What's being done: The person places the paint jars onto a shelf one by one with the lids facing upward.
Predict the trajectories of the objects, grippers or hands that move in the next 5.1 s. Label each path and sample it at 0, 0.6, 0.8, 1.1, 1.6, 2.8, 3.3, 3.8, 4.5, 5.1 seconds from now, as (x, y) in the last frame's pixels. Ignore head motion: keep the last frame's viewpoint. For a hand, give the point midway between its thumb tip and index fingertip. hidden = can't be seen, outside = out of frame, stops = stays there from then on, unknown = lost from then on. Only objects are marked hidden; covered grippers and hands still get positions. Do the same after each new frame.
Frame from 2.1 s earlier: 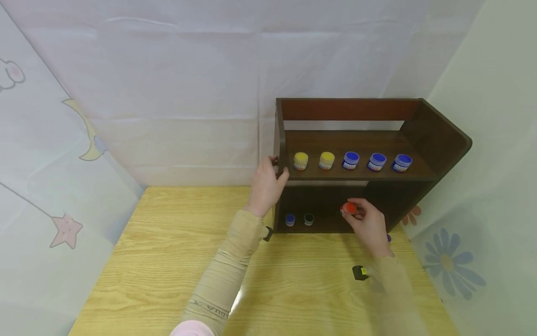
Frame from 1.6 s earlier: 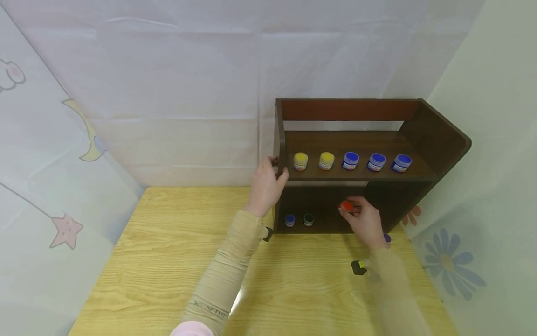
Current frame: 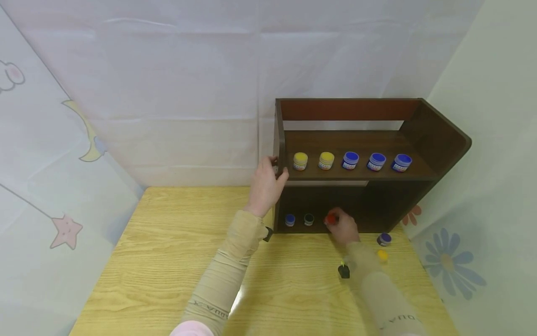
right hand: (335, 219) (333, 220) (333, 219) (333, 219) (335, 216) (345, 197) (359, 203) (387, 204) (417, 213) (428, 226)

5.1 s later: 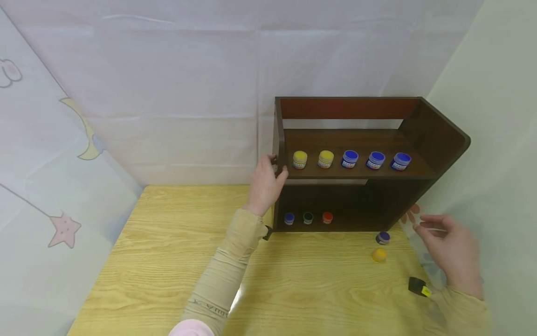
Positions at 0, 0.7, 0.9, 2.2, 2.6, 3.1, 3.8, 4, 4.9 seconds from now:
orange-yellow paint jar: (379, 255) (379, 255) (379, 255) (379, 253) (374, 253) (370, 254) (363, 243) (363, 241) (367, 232)
right hand: (427, 224) (409, 238) (404, 242) (382, 253) (377, 255) (375, 255) (369, 244) (370, 243) (371, 232)

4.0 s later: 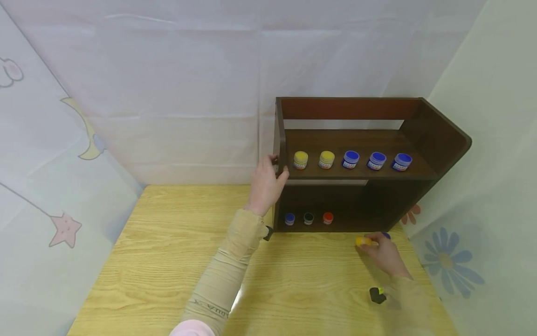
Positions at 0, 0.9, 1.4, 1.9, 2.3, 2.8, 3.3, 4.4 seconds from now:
orange-yellow paint jar: (363, 242) (368, 233) (364, 229) (367, 222) (365, 220) (366, 213) (363, 206) (353, 207)
right hand: (370, 243) (372, 233) (370, 228) (371, 224) (369, 219) (374, 210) (368, 204) (357, 206)

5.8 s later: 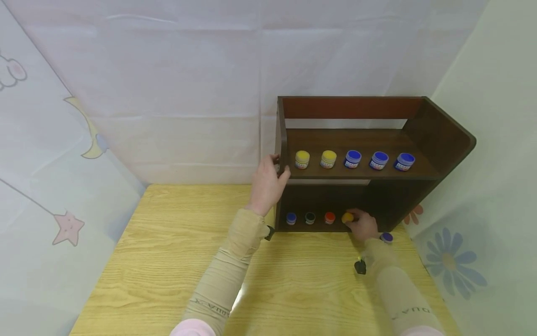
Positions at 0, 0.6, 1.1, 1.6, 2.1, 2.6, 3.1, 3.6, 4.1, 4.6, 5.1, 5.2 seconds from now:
right hand: (354, 217) (356, 214) (364, 207) (375, 202) (392, 200) (408, 205) (406, 212) (400, 224) (395, 231) (390, 237) stops

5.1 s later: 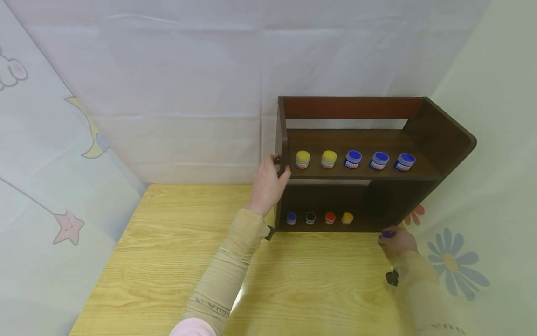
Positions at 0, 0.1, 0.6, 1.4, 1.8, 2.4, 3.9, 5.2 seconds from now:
dark purple paint jar: (387, 235) (387, 235) (386, 233) (386, 226) (386, 223) (386, 214) (377, 214) (366, 218)
right hand: (390, 237) (390, 237) (389, 234) (389, 227) (389, 223) (387, 212) (382, 212) (372, 217)

